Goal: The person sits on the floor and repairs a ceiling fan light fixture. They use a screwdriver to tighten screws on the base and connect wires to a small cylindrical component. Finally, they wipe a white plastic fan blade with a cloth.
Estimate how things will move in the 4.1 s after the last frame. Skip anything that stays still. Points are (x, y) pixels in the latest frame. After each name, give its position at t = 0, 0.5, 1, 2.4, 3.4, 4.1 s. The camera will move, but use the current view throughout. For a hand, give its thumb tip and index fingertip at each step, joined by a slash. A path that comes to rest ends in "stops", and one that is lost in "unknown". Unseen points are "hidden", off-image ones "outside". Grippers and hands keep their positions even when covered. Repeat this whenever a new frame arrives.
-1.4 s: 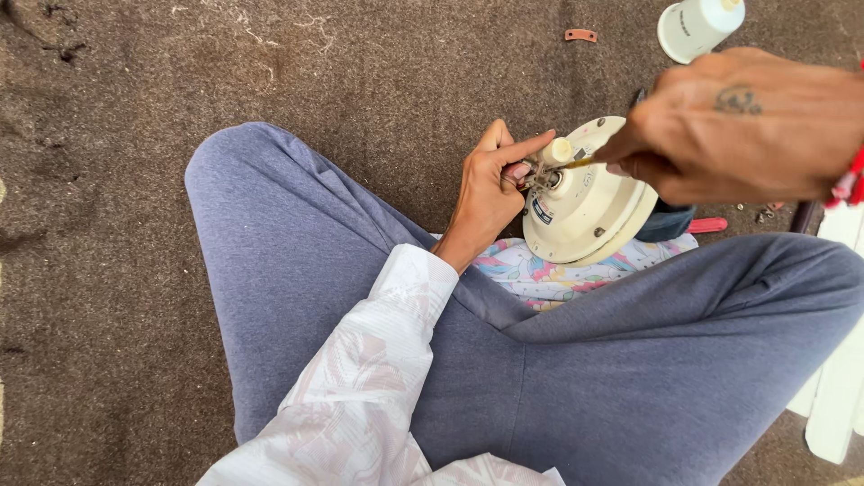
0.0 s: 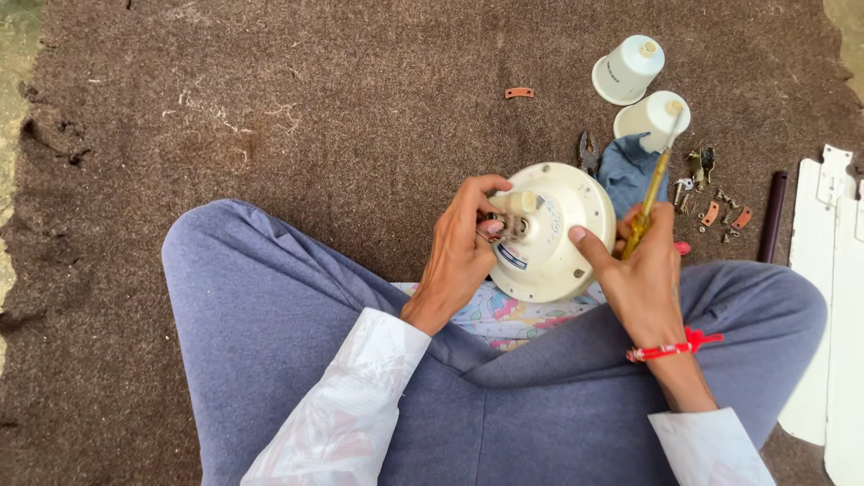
round cream fan motor housing: (551, 232) (465, 127) (481, 65) stops
yellow screwdriver: (653, 186) (548, 103) (558, 80) (574, 170) stops
left hand: (489, 222)/(505, 185) (425, 143)/(438, 106) (408, 119)/(390, 76) (401, 155)/(377, 123) (486, 263)/(486, 253) (515, 221)/(515, 208)
right hand: (574, 233)/(627, 221) (498, 131)/(528, 118) (527, 141)/(554, 122) (464, 181)/(491, 123) (486, 172)/(488, 145) (511, 154)/(511, 135)

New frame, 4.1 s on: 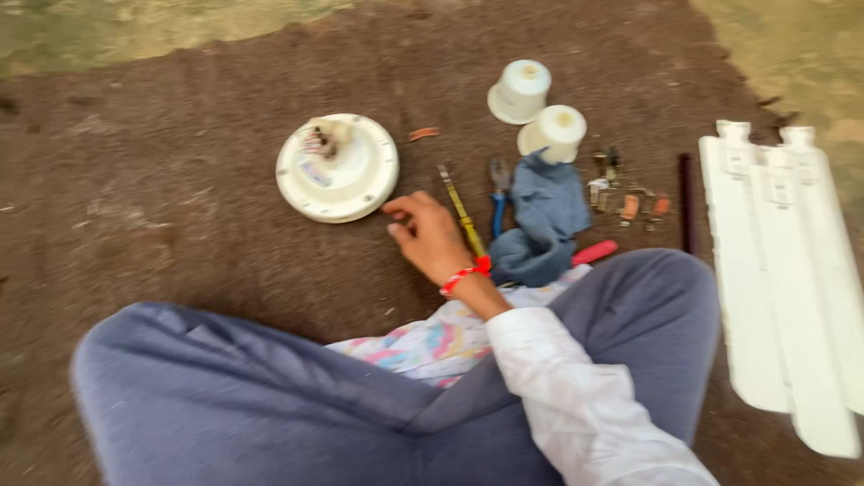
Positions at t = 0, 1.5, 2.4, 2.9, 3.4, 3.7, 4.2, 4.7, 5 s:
white fan blade: (802, 297) (802, 297) (802, 297) (802, 297) (802, 297) (802, 297) (802, 297) (776, 292) (804, 288)
left hand: (396, 297)/(395, 284) (300, 251)/(274, 223) (307, 263)/(279, 231) (315, 270)/(307, 236) (422, 250)/(412, 201) (642, 269)/(639, 190) (716, 338)/(740, 257) (720, 325)/(722, 247) (730, 273)/(712, 199)
right hand: (393, 229)/(388, 213) (358, 235)/(370, 191) (382, 259)/(379, 218) (401, 271)/(392, 246) (501, 198)/(500, 170) (672, 216)/(686, 183) (703, 353)/(765, 340) (667, 376)/(730, 365) (733, 352)/(750, 358)

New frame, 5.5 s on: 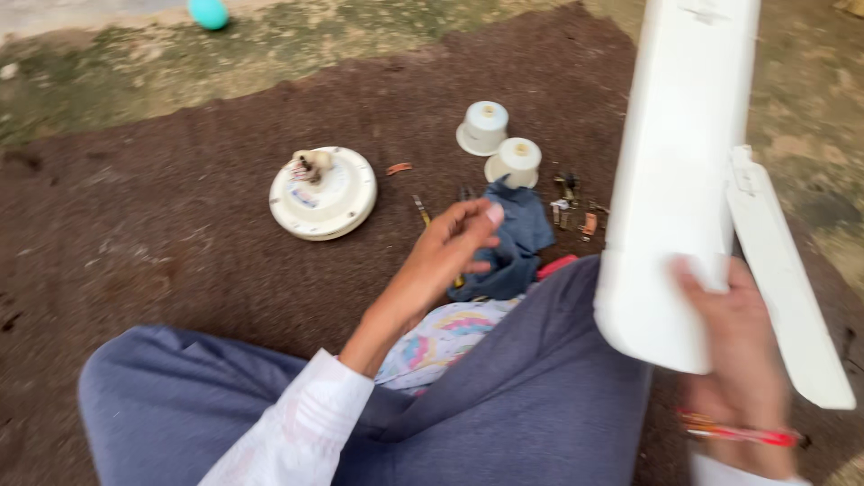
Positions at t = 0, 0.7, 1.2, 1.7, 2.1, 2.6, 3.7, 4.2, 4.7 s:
white fan blade: (679, 169) (347, 313) (332, 265) (328, 262) (318, 276) (323, 271) (330, 272) (325, 275) (305, 312)
blue cloth: (510, 240) (510, 240) (477, 269) (479, 267) (313, 277) (363, 233) (377, 235) (376, 238) (393, 258)
left hand: (491, 212)/(495, 206) (343, 302)/(353, 301) (295, 284)/(286, 266) (298, 294)/(257, 247) (316, 345)/(267, 271) (308, 342)/(272, 271) (309, 344)/(275, 271) (304, 345)/(271, 269) (259, 383)/(247, 296)
right hand: (683, 268)/(699, 254) (338, 357)/(342, 352) (476, 288)/(481, 230) (495, 277)/(497, 247) (354, 275)/(338, 247) (399, 236)/(369, 209) (411, 240)/(389, 208) (412, 242)/(387, 218) (411, 240)/(398, 229)

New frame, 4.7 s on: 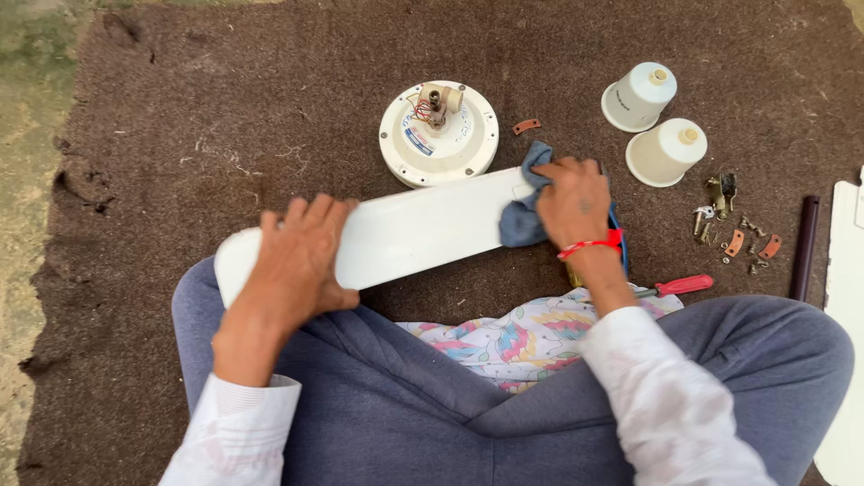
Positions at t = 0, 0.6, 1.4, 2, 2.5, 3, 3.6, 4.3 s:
round cream fan motor housing: (437, 134) (437, 134) (433, 82) (447, 72) stops
white fan blade: (405, 235) (406, 233) (391, 236) (406, 216) (427, 200) stops
blue cloth: (529, 203) (491, 231) (486, 191) (497, 172) (528, 198) (437, 198) (432, 183) (541, 207)
left hand: (349, 301)/(354, 200) (398, 247)/(360, 179) (418, 137)/(389, 125) (446, 273)/(426, 167) (421, 249)/(428, 162) (413, 241)/(390, 144) (424, 251)/(390, 152) (420, 252)/(393, 149)
right hand: (544, 184)/(530, 166) (485, 204)/(493, 191) (468, 129)/(482, 101) (507, 187)/(499, 152) (542, 201)/(530, 164) (422, 239)/(402, 200) (448, 231)/(433, 204) (533, 218)/(537, 191)

